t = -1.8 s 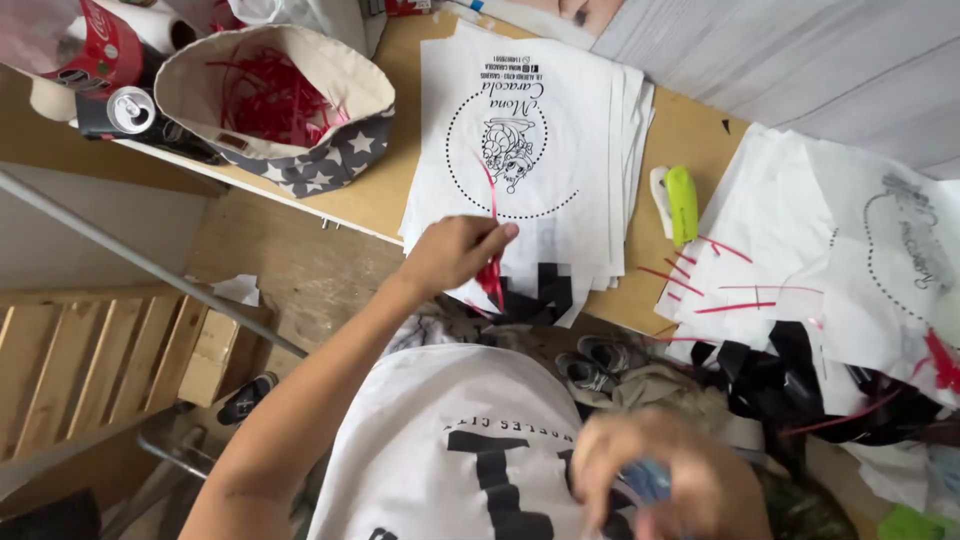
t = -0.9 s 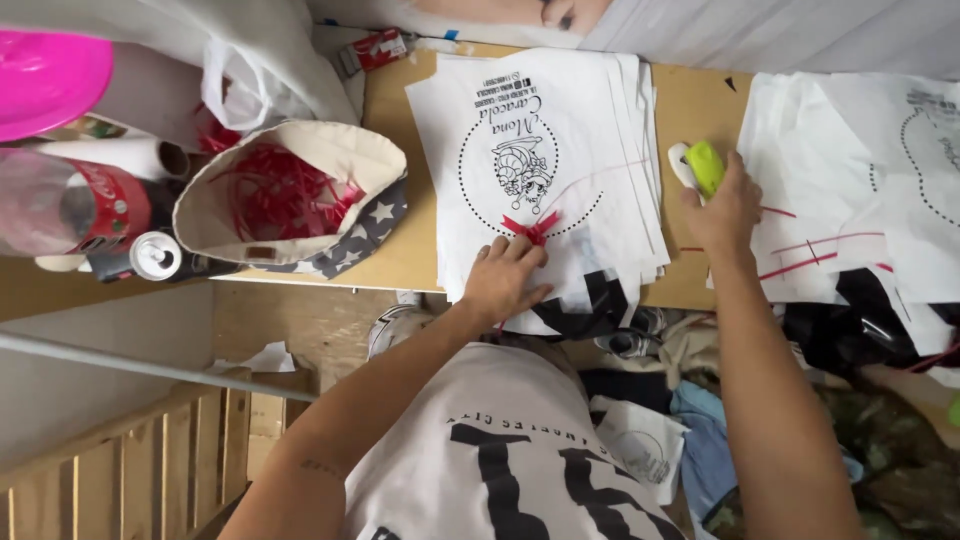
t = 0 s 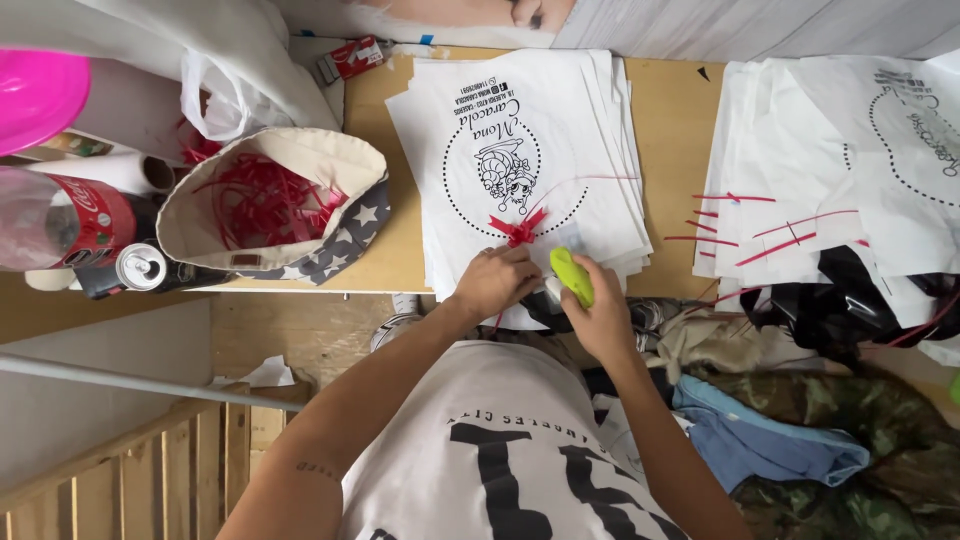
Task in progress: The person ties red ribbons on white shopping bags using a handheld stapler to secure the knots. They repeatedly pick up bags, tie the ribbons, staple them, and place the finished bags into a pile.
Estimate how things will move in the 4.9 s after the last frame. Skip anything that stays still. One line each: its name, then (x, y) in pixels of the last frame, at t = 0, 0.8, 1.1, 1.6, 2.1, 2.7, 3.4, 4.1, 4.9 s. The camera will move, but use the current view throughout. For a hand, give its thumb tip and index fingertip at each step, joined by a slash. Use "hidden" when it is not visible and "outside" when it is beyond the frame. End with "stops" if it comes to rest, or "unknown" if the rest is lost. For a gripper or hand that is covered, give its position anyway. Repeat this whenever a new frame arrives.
lime green stapler: (570, 278) (562, 267) (563, 264) (569, 263) (567, 258) (569, 269) (569, 269) (569, 269) (557, 263)
red ribbon bow: (519, 229) (537, 242) (533, 231) (535, 238) (531, 229) (541, 189) (555, 217) (557, 228) (536, 236)
left hand: (536, 283)/(534, 276) (531, 260)/(529, 252) (518, 250)/(530, 241) (521, 248)/(525, 241) (518, 236)/(524, 228) (525, 213)/(510, 195) (539, 236)/(539, 228) (548, 226)/(548, 223) (538, 229)/(531, 231)
right hand: (564, 289)/(577, 256) (558, 266)/(576, 256) (559, 267)/(578, 255) (563, 262)/(583, 251) (557, 265)/(581, 239) (539, 201)/(542, 197) (563, 223)/(561, 220) (569, 213)/(570, 201) (553, 271)/(567, 253)

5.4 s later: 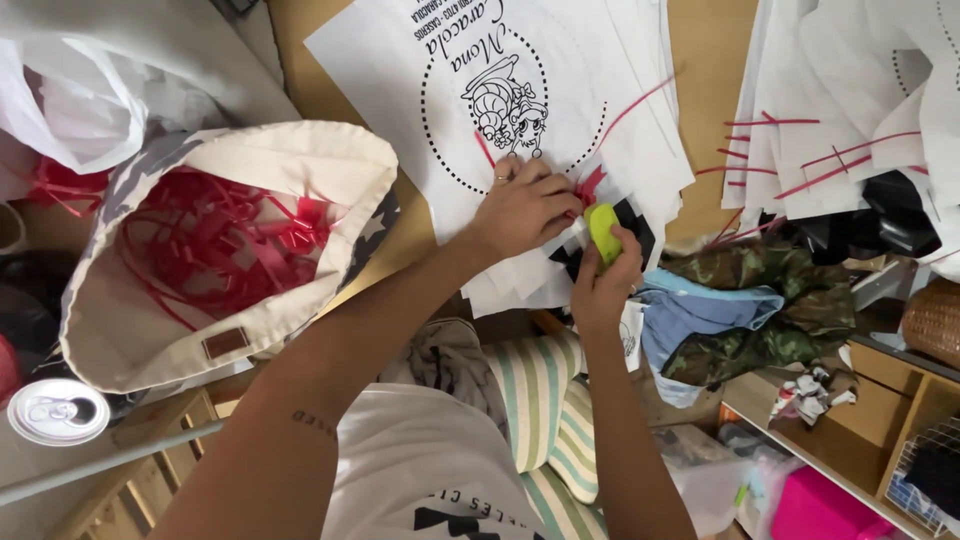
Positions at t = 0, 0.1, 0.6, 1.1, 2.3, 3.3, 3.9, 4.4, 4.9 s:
lime green stapler: (605, 234) (601, 235) (594, 249) (579, 239) (578, 229) (563, 211) stops
red ribbon bow: (586, 189) (585, 188) (576, 196) (573, 196) (568, 195) (556, 182) stops
left hand: (577, 217)/(573, 208) (572, 220)/(576, 205) (567, 219)/(566, 213) (561, 220)/(571, 211) (561, 219)/(572, 207) (545, 210)/(567, 192) (552, 212)/(568, 195) stops
right hand: (599, 244)/(619, 225) (596, 245)/(616, 224) (591, 263)/(605, 243) (577, 252)/(583, 224) (580, 243)/(588, 212) (564, 228)/(567, 198) (571, 231)/(574, 204) (571, 233)/(573, 205) (555, 227)/(567, 210)

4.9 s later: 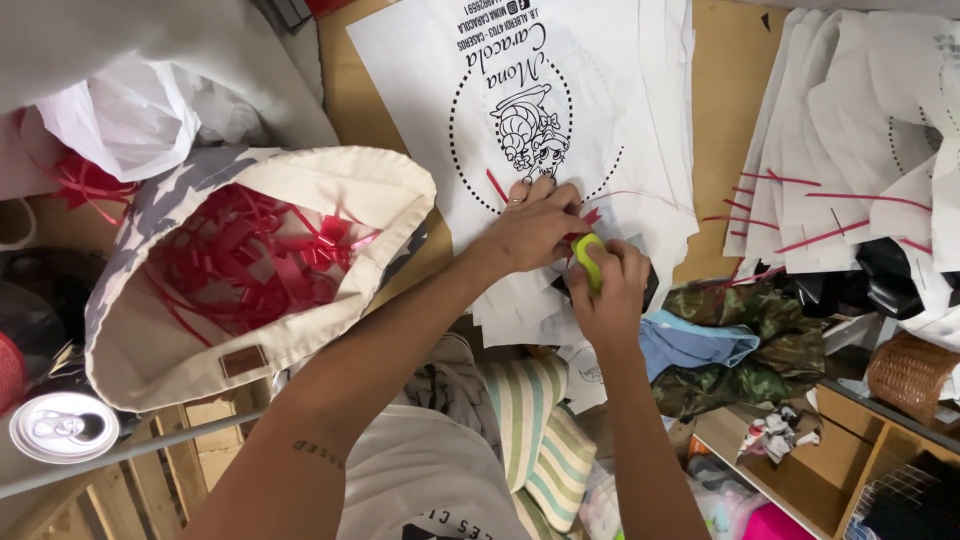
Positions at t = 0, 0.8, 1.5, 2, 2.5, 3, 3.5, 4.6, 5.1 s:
lime green stapler: (588, 258) (582, 248) (626, 293) (737, 160) stops
red ribbon bow: (582, 225) (583, 225) (579, 239) (575, 236) (606, 267) (869, 386) outside outside outside
white printed shopping bag: (533, 153) (533, 153) (533, 153) (533, 153) (571, 203) (844, 292) outside outside outside
left hand: (570, 254)/(586, 239) (570, 253)/(583, 237) (552, 258)/(579, 243) (505, 259)/(447, 248) (544, 291)/(516, 278) outside outside outside outside
right hand: (576, 266)/(590, 250) (595, 232)/(597, 228) (598, 285)/(628, 278) (720, 135)/(745, 122) (675, 214)/(683, 180) (867, 282)/(864, 270) outside outside outside

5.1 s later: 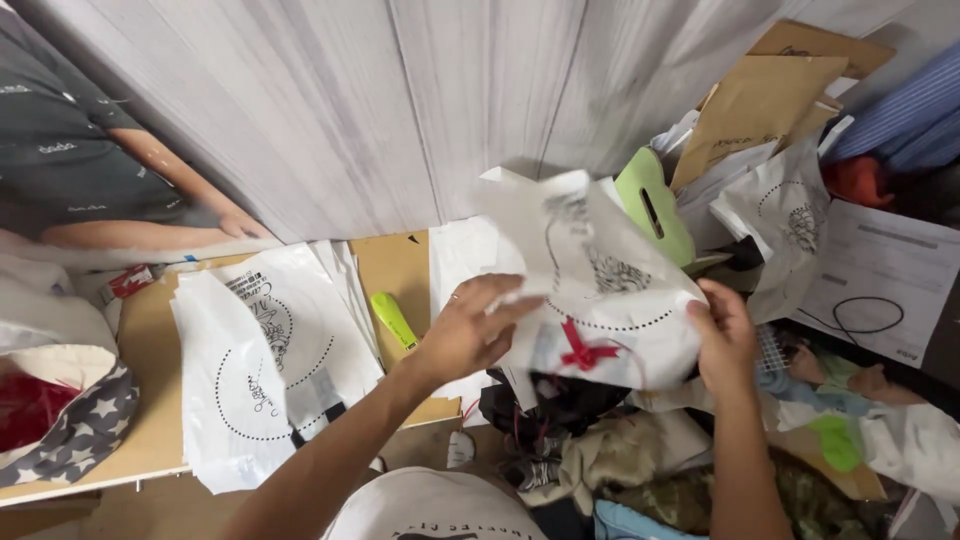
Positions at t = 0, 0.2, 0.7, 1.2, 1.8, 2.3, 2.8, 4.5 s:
red ribbon bow: (583, 353) (588, 372) (595, 352) (584, 324) stops
white printed shopping bag: (594, 285) (587, 287) (566, 288) (554, 249) stops
white printed shopping bag: (243, 382) (243, 382) (243, 382) (259, 382) (277, 360) (270, 377) (282, 380) hidden
left hand: (516, 324)/(539, 302) (505, 293)/(484, 286) (509, 291)/(481, 275) (342, 358)/(334, 345) (294, 411)/(269, 397) (232, 446)/(223, 415) (197, 459)/(205, 447) unknown
right hand: (687, 303)/(703, 284) (679, 285)/(686, 288) (610, 292)/(633, 263) (570, 291)/(576, 258) (450, 244)/(452, 222) (322, 399)/(336, 369) (300, 378)/(321, 390) (273, 442)/(269, 425)

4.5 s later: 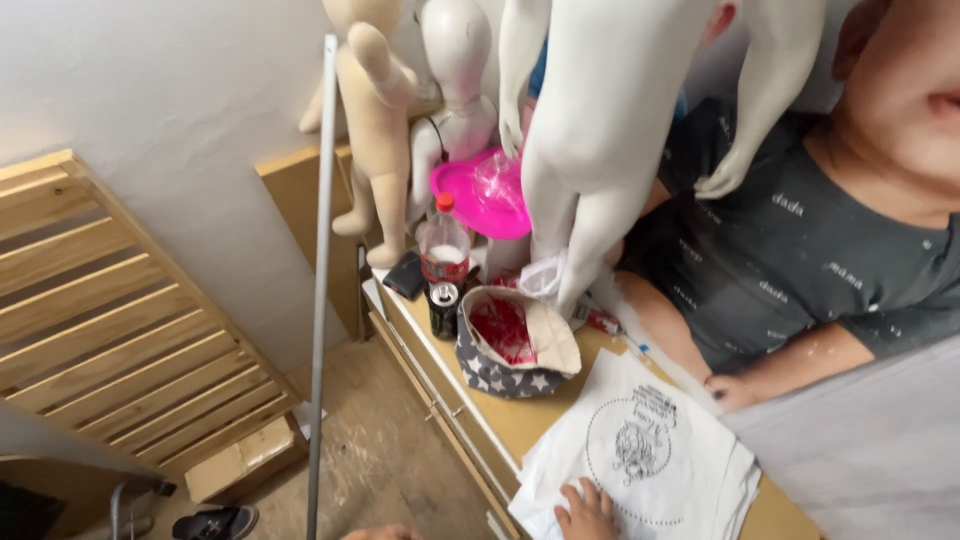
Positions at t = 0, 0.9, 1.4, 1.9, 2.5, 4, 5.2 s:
white printed shopping bag: hidden (632, 445) (632, 445) (632, 445) (692, 485) (623, 469) (631, 467)
red ribbon bow: hidden hidden hidden (550, 350) (695, 532) (629, 488) outside
right hand: (557, 504)/(561, 486) outside outside (588, 501)/(549, 491) (672, 531)/(683, 532) (621, 496)/(624, 495) outside

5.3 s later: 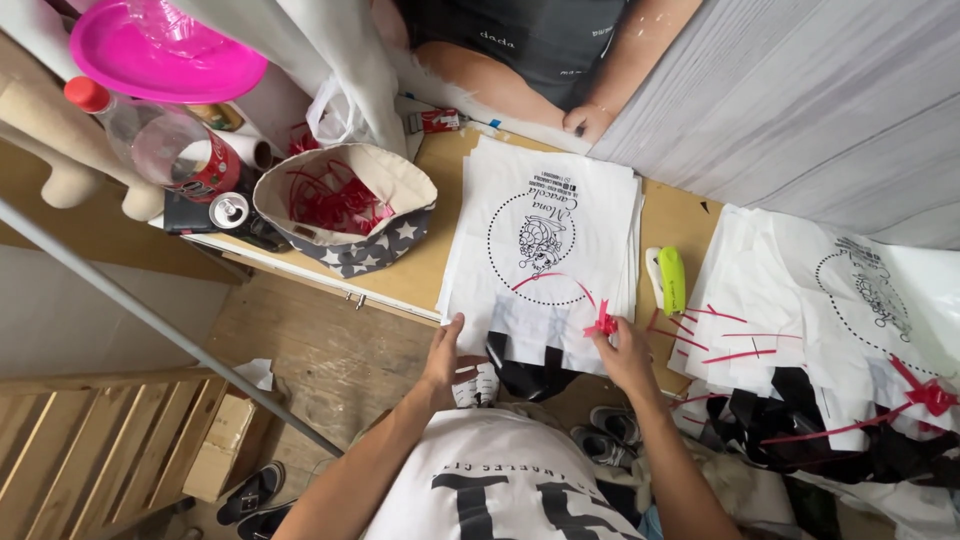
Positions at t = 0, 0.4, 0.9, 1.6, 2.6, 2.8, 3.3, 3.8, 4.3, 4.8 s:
white printed shopping bag: (542, 258) (547, 259) (536, 260) (551, 251) (545, 233) (548, 233) (540, 234) (545, 235) (548, 235) (549, 241)
red ribbon bow: (602, 322) (614, 320) (624, 313) (606, 285) (561, 281) (560, 277) (581, 264) (607, 239) (592, 240) (513, 301)
left hand: (463, 312)/(459, 324) (480, 316)/(472, 309) (477, 330)/(460, 317) (522, 360)/(505, 330) (502, 269)/(520, 270) (502, 264)/(530, 269) (499, 328)/(496, 285) (509, 317)/(511, 283) (506, 288)/(476, 294) (476, 325)/(471, 334)
right hand: (592, 329)/(606, 319) (600, 328)/(613, 324) (611, 320)/(619, 317) (618, 287)/(594, 287) (526, 319)/(572, 282) (532, 307)/(570, 277) (567, 293)/(587, 259) (596, 273)/(612, 231) (587, 276)/(596, 231) (529, 346)/(540, 300)

